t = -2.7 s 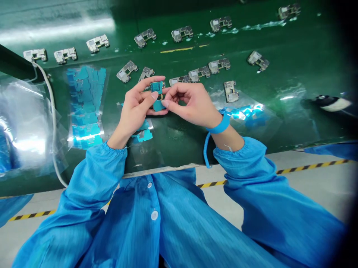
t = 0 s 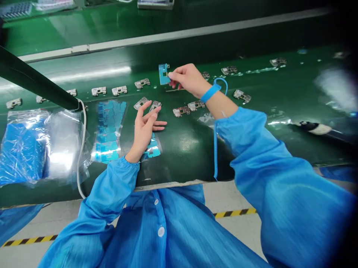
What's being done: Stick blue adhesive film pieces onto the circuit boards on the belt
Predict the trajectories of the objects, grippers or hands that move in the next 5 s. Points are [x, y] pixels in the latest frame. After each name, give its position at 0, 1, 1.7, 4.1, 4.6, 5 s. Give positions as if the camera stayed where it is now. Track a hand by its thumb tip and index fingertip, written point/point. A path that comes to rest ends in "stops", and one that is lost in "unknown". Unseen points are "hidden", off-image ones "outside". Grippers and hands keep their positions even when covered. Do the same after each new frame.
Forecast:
circuit board with blue film: [164, 74] [191, 79] stops
circuit board: hidden [142, 109] [144, 111] [154, 114] [157, 119] [162, 121]
blue adhesive film piece: hidden hidden [145, 151] hidden [165, 120] [163, 122]
left hand: [159, 111]/[152, 103] [141, 104]/[142, 90] [146, 107]/[148, 101] [158, 111]/[161, 102] [154, 107]/[163, 107] [157, 109]/[167, 110]
right hand: [164, 79]/[171, 86] [147, 112]/[154, 112] [150, 153]/[143, 143] unknown

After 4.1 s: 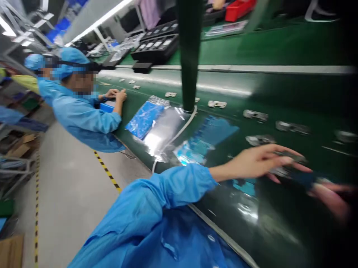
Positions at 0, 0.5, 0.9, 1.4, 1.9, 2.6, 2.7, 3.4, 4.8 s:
circuit board: [288, 162] [304, 175] [307, 182] [311, 184] [312, 185] [314, 187] [314, 187] [316, 188] [301, 179]
blue adhesive film piece: hidden [316, 184] [311, 184] [315, 186] [313, 186] [314, 187] [315, 187] [316, 188] [301, 179]
left hand: [303, 164]/[317, 156] [315, 160]/[329, 167] [318, 165]/[334, 175] [322, 171]/[337, 179] [326, 174]/[341, 182] [324, 174]/[340, 183] [323, 173]/[342, 184] [333, 180]/[338, 181] [330, 179]/[312, 157]

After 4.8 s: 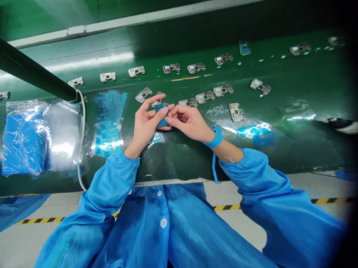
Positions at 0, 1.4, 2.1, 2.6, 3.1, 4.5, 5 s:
circuit board: [162, 115] [171, 57] stops
circuit board: [171, 69] [150, 102] [154, 102] [154, 109] [162, 111] [168, 114] [168, 114]
blue adhesive film piece: [162, 115] [171, 57] stops
blue adhesive film piece: [156, 138] [148, 138] [173, 101] [170, 107] [173, 105] [168, 114] [168, 114]
left hand: [168, 107]/[161, 96] [154, 97]/[153, 101] [162, 103]/[160, 94] [172, 110]/[163, 101] [163, 103]/[166, 97] [165, 106]/[172, 103] [162, 103]/[173, 102]
right hand: [163, 119]/[170, 120] [154, 138]/[149, 130] [168, 112]/[175, 111] [170, 114]/[175, 114] [174, 115]/[178, 115] [169, 121]/[175, 121] [168, 122]/[176, 121]

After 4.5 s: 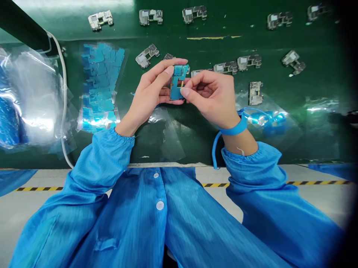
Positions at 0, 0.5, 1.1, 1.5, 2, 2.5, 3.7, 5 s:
circuit board: [178, 82] [178, 82] [179, 83] [178, 84] [177, 84] [178, 84] [181, 81] [186, 65]
blue adhesive film piece: [179, 82] [179, 82] [179, 83] [178, 84] [178, 84] [179, 84] [181, 81] [186, 65]
left hand: [178, 67]/[188, 64] [174, 61]/[187, 64] [174, 64]/[188, 65] [177, 63]/[188, 66] [178, 62]/[188, 66] [178, 63]/[188, 66] [177, 65]/[188, 65] [182, 78]/[181, 48]
right hand: [180, 91]/[186, 95] [180, 92]/[186, 93] [185, 94]/[186, 95] [184, 93]/[185, 95] [183, 93]/[186, 95] [180, 94]/[186, 94] [179, 92]/[186, 96] [202, 68]/[196, 75]

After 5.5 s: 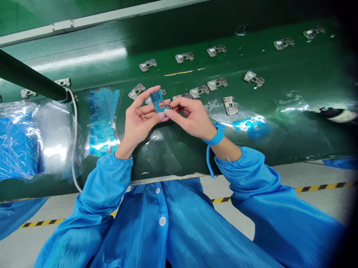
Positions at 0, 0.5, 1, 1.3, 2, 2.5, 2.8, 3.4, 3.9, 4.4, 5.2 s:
circuit board: [160, 103] [161, 105] [161, 106] [160, 107] [155, 115] [127, 68] stops
circuit board: [148, 65] [148, 65] [148, 65] [148, 65] [148, 65] [164, 63] [167, 54] [108, 96] [125, 99] [126, 100] [135, 110]
blue adhesive film piece: [160, 103] [161, 105] [161, 106] [160, 107] [155, 115] [127, 68] stops
blue adhesive film piece: hidden hidden hidden hidden hidden [142, 125] [142, 125] [142, 125] [143, 125] [138, 129] [159, 105]
left hand: [167, 115]/[158, 89] [162, 110]/[158, 89] [158, 107]/[159, 89] [160, 108]/[159, 90] [162, 106]/[157, 100] [120, 91]/[115, 86] [126, 95]/[126, 89] [113, 86]/[123, 80] [131, 91]/[138, 91] [135, 91]/[140, 93] [163, 105]/[156, 111]
right hand: [164, 113]/[171, 116] [167, 110]/[172, 120] [172, 106]/[177, 122] [168, 110]/[173, 122] [162, 119]/[165, 125] [160, 57]/[170, 60] [161, 66]/[166, 59] [141, 127]/[137, 111] [145, 130]/[140, 118] [146, 127]/[143, 130] [163, 108]/[168, 109]

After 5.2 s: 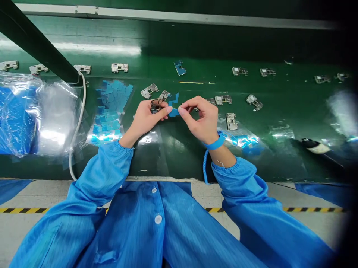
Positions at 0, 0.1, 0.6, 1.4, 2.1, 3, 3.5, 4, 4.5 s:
circuit board: [157, 106] [157, 106] [162, 109] [170, 111] [170, 114] stops
left hand: [178, 106]/[168, 111] [177, 107]/[168, 111] [169, 100]/[168, 105] [168, 98]/[177, 98] [172, 100]/[179, 100] [171, 100]/[179, 101] [171, 100]/[178, 101] [173, 100]/[179, 101] [171, 97]/[178, 100]
right hand: [178, 109]/[181, 111] [178, 109]/[180, 113] [177, 111]/[180, 114] [172, 119]/[177, 119] [172, 119]/[178, 119] [173, 120]/[178, 119] [174, 121]/[179, 119] [172, 122]/[178, 119] [172, 122]/[178, 119]

